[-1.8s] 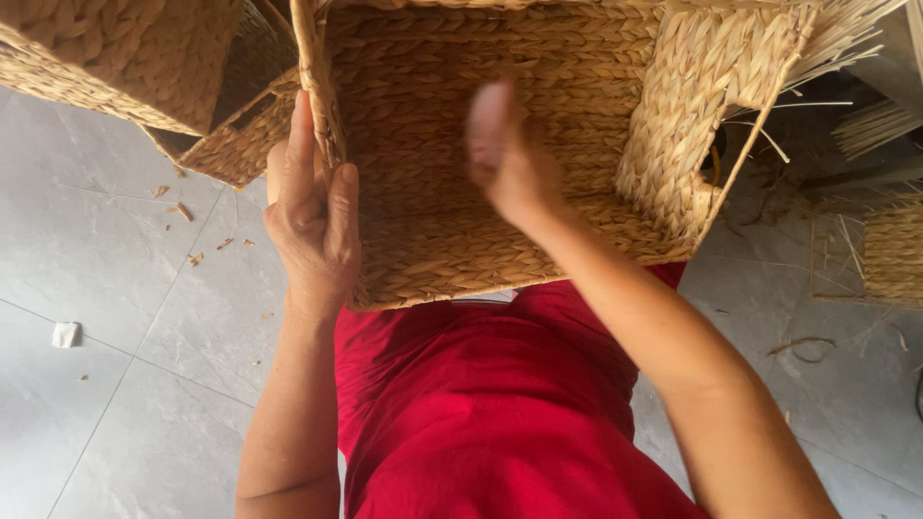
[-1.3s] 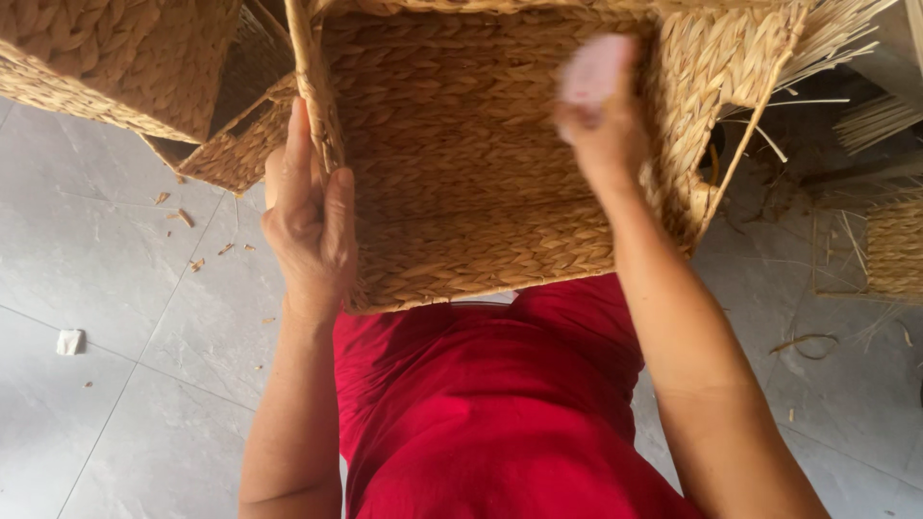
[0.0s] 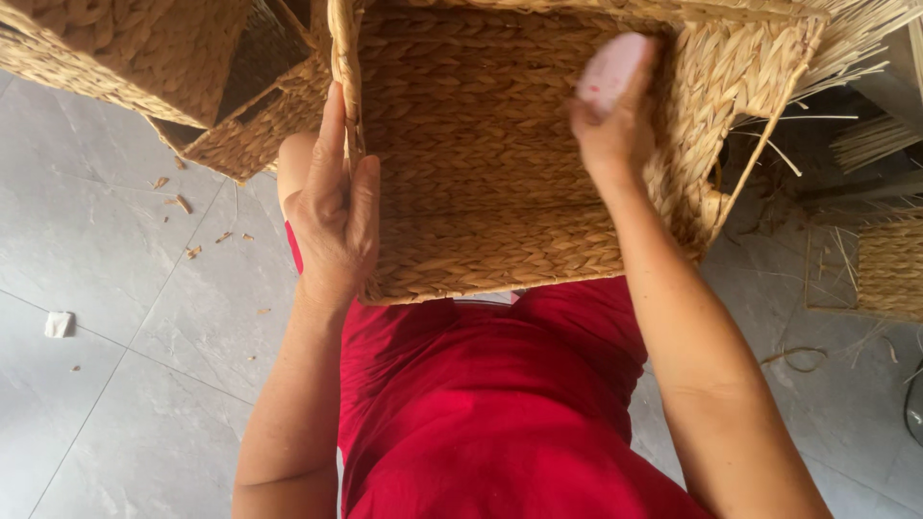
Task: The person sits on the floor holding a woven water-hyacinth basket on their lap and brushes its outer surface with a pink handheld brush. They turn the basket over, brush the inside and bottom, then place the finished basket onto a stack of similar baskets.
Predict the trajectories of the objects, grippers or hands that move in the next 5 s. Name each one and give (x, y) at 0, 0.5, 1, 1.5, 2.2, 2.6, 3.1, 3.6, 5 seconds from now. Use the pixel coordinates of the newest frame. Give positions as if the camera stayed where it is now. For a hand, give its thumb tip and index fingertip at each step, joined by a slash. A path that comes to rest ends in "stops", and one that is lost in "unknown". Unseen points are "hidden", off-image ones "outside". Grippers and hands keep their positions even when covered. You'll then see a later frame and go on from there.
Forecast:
pink handheld brush: (613, 76) (444, 120) (624, 116) (405, 155) (571, 146) (526, 108) (544, 76) (477, 67) (598, 154)
left hand: (366, 161)/(332, 94) (355, 161)/(322, 103) (368, 161)/(329, 102) (358, 157)/(320, 102) (363, 161)/(329, 105) (351, 165)/(316, 107) (361, 162)/(326, 101) (352, 166)/(319, 109) (372, 168)/(365, 143)
right hand: (575, 109)/(655, 53) (435, 145)/(466, 79) (593, 144)/(670, 78) (402, 198)/(423, 104) (538, 182)/(606, 108) (512, 145)/(551, 72) (517, 116)/(570, 49) (478, 115)/(504, 41) (575, 193)/(635, 126)

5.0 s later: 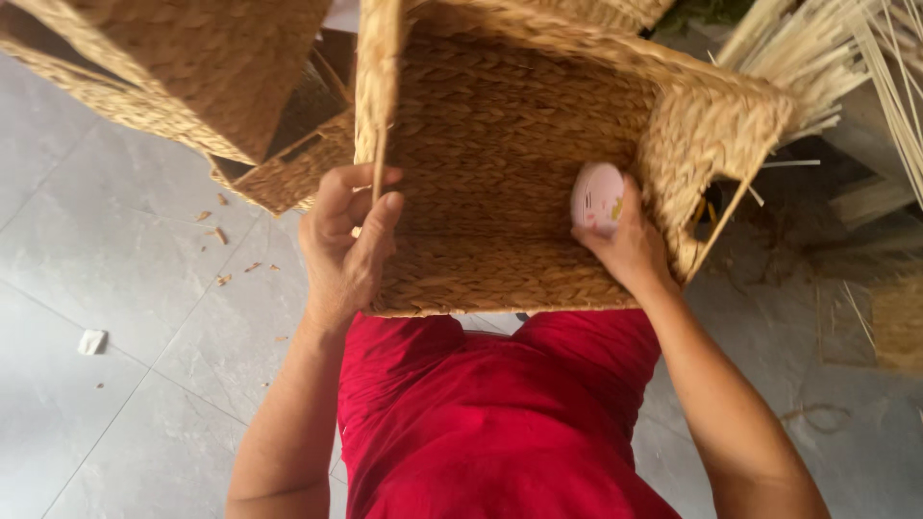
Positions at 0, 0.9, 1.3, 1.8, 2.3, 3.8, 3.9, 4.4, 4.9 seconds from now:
woven rectangular basket: (548, 166) (584, 137) (572, 160) (547, 208) (552, 207) (547, 207) (544, 211) (549, 212) (554, 213)
pink handheld brush: (597, 199) (544, 236) (549, 237) (492, 268) (477, 277) (483, 279) (543, 256) (474, 296) (479, 280)
left hand: (397, 195)/(393, 175) outside (443, 200)/(367, 123) (422, 251)/(402, 186) (428, 257)/(414, 194) (423, 257)/(407, 194) (422, 256)/(407, 196) (424, 251)/(411, 192) (429, 250)/(419, 194)
right hand: (577, 233)/(630, 175) (531, 262)/(572, 213) (541, 261)/(578, 209) (486, 286)/(498, 235) (469, 292)/(487, 250) (480, 302)/(476, 248) (531, 287)/(568, 294) (455, 326)/(463, 263) (465, 303)/(470, 261)

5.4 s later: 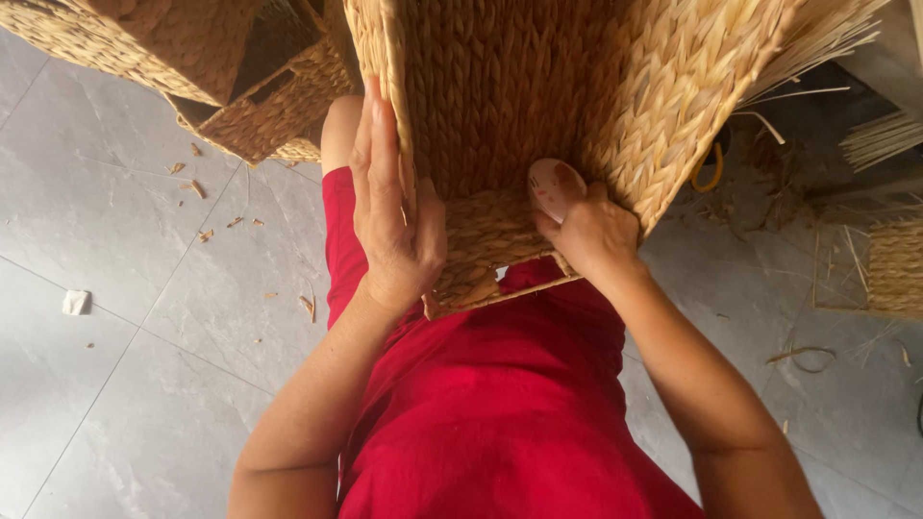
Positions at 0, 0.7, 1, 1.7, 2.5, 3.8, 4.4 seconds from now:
woven rectangular basket: (545, 123) (594, 55) (579, 101) (548, 124) (537, 139) (528, 156) (512, 150)
pink handheld brush: (557, 192) (509, 218) (508, 209) (539, 202) (508, 201) (435, 240) (579, 226)
left hand: (410, 193)/(376, 117) (448, 127)/(486, 17) (512, 65)/outside (411, 10)/outside (334, 158)/(313, 63) (327, 139)/(300, 83) (326, 153)/(300, 89)
right hand: (539, 221)/(576, 181) (515, 226)/(521, 181) (518, 230)/(522, 174) (536, 213)/(554, 176) (508, 224)/(500, 203) (434, 279)/(435, 244) (568, 243)/(590, 205)

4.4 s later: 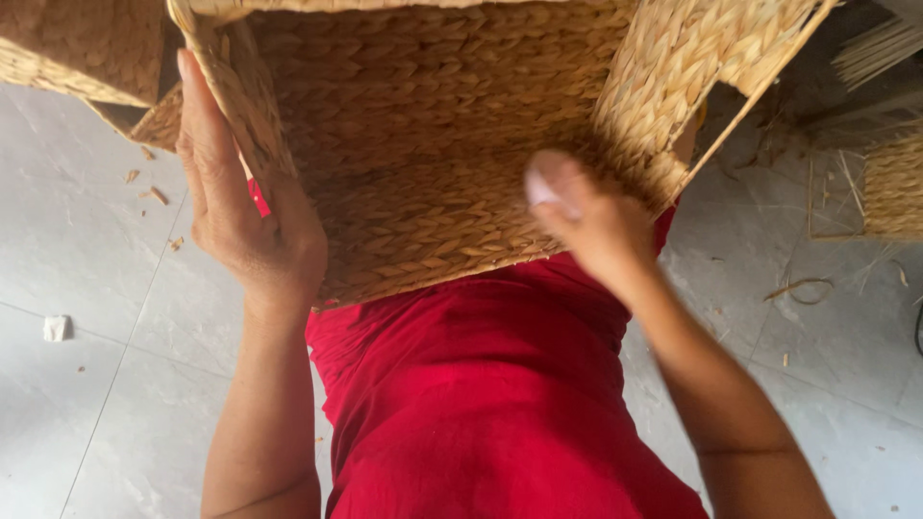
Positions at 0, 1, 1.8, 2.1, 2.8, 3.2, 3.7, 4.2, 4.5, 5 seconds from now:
woven rectangular basket: (461, 123) (466, 120) (488, 90) (485, 85) (448, 106) (451, 36) (355, 118) (403, 87) (442, 36) (459, 108)
pink handheld brush: (557, 189) (379, 217) (443, 198) (435, 194) (600, 152) (919, 124) outside outside stops
left hand: (253, 152)/(194, 85) (244, 150)/(182, 71) (265, 145)/(196, 16) (260, 145)/(177, 17) (236, 113)/(183, 58) (225, 52)/(214, 3) (154, 136)/(147, 122) (190, 99)/(198, 88) (209, 9)/(208, 4) (208, 147)/(210, 128)
right hand: (546, 210)/(566, 165) (384, 251)/(375, 197) (449, 223)/(457, 185) (439, 212)/(430, 160) (603, 189)/(628, 132) (883, 192)/(871, 147) outside outside outside (670, 124)/(678, 91)

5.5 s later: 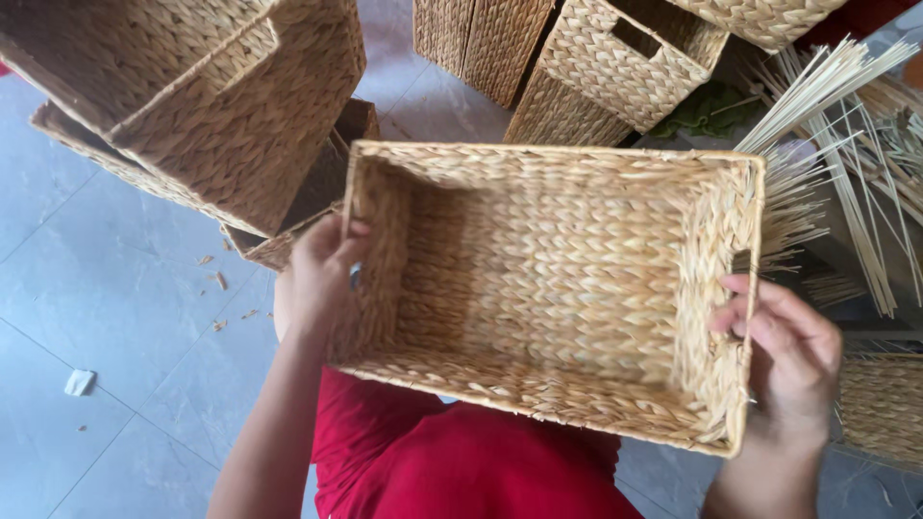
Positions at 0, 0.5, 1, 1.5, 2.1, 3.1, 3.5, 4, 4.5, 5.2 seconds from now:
woven rectangular basket: (555, 288) (585, 186) (490, 121) (465, 82) (469, 49) (438, 32) stops
large woven basket with handles: (180, 72) (180, 72) (180, 72) (180, 72) (180, 72) (180, 72) (129, 42) (178, 44) outside outside
left hand: (358, 240)/(363, 230) (369, 189)/(372, 183) (400, 177)/(398, 173) (388, 109)/(393, 109) (414, 104)/(420, 103) (426, 108)/(430, 105) (416, 111)/(419, 106) (334, 92)/(360, 63) (405, 96)/(403, 84) (394, 101)/(397, 94)
right hand: (757, 316)/(733, 283) (746, 165)/(735, 150) (524, 57)/(529, 60) (492, 18)/(489, 22) (468, 79)/(463, 14) outside outside (360, 36)/outside outside outside

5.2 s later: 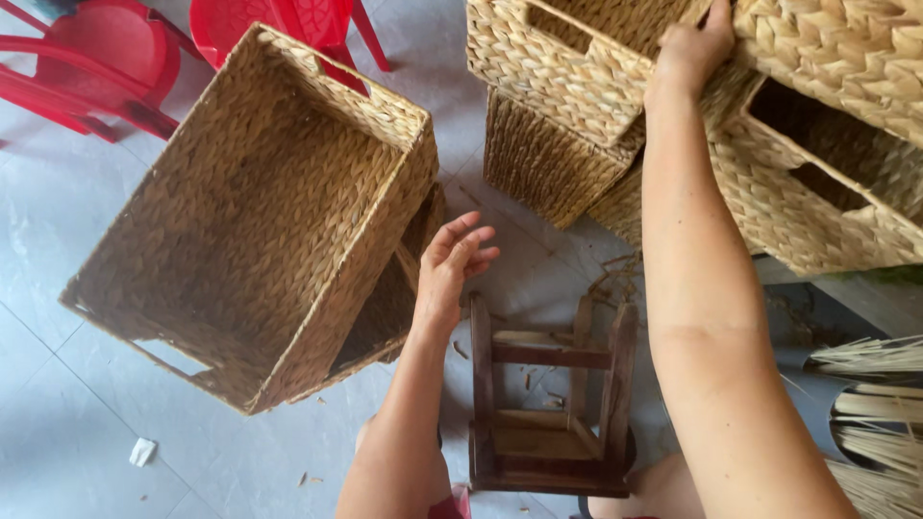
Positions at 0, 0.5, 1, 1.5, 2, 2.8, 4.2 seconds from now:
large woven basket with handles: (598, 50) (552, 63) stops
large woven basket with handles: (260, 216) (260, 216) (260, 216) (260, 224) (272, 250) (282, 249) hidden
left hand: (471, 236)/(475, 217) (480, 237)/(478, 216) (472, 244)/(474, 231) (418, 250)/(422, 243) (427, 252)/(431, 240) (442, 260)/(442, 247) (440, 251)/(427, 224)
right hand: (672, 22)/outside (546, 97)/(558, 42) (375, 146)/(427, 72) (389, 119)/(413, 62) (442, 169)/(438, 148) (398, 145)/(393, 115) unknown

